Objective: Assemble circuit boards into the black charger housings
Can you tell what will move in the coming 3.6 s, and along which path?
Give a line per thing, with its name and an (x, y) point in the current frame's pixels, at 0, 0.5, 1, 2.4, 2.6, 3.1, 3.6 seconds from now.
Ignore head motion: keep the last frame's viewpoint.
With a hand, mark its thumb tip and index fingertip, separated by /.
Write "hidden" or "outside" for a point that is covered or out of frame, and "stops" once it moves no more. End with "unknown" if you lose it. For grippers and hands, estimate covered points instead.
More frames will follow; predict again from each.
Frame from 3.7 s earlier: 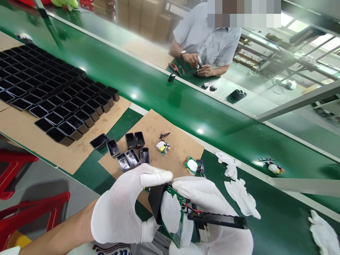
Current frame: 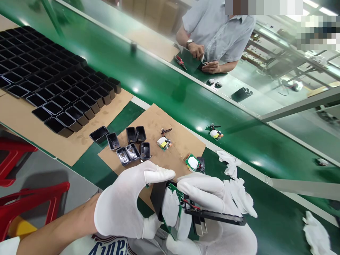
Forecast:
black charger housing: (158, 199) (158, 200) (159, 201) (161, 193) (161, 191) (151, 189) (120, 178)
circuit board with black plug cover: (177, 212) (178, 212) (176, 209) (170, 197) (168, 194) (165, 195) (189, 181)
left hand: (160, 218)/(176, 171) (161, 219)/(177, 173) (160, 218)/(177, 173) (158, 205)/(175, 173) (156, 194)/(175, 170) (147, 200)/(165, 175) (116, 182)/(119, 162)
right hand: (162, 235)/(180, 188) (165, 235)/(179, 187) (162, 227)/(179, 184) (159, 214)/(174, 180) (175, 190)/(175, 187) (148, 204)/(163, 177) (182, 184)/(188, 171)

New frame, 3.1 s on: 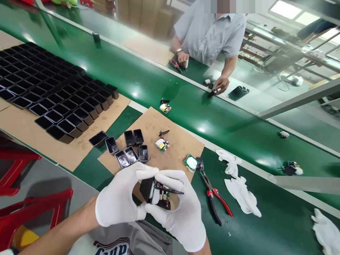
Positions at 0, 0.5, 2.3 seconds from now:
black charger housing: (148, 189) (119, 181) (121, 179)
circuit board with black plug cover: (161, 194) (187, 181) hidden
left hand: (145, 200)/(160, 175) (115, 184)/(117, 165) (127, 187)/(124, 156)
right hand: (145, 204)/(158, 177) (180, 184)/(185, 171) (158, 153)/(166, 143)

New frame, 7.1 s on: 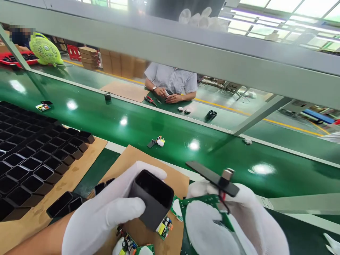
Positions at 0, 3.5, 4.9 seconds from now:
black charger housing: (151, 198) (156, 214) (156, 212)
left hand: (145, 206)/(158, 174) (160, 236)/(181, 183) (164, 234)/(183, 190)

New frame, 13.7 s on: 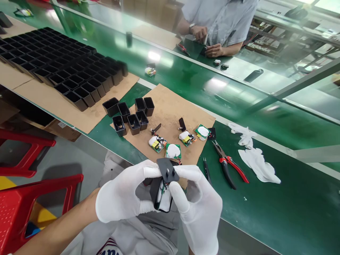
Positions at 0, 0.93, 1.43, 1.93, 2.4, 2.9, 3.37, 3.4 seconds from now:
black charger housing: (157, 193) (158, 193) (158, 185) (205, 173) (213, 180) (214, 181) (192, 182) (183, 181)
circuit board with black plug cover: (165, 193) (169, 191) (171, 182) (207, 147) (212, 149) (219, 154) (197, 154) (189, 153)
green circuit board with white pad: (173, 152) (173, 152) (173, 152) (173, 152) (173, 152) (176, 144) (185, 143) (185, 143)
right hand: (169, 179)/(171, 173) (156, 203)/(162, 201) (159, 192)/(149, 191) (215, 172)/(203, 163) (207, 179)/(201, 168) (215, 180)/(206, 169) unknown

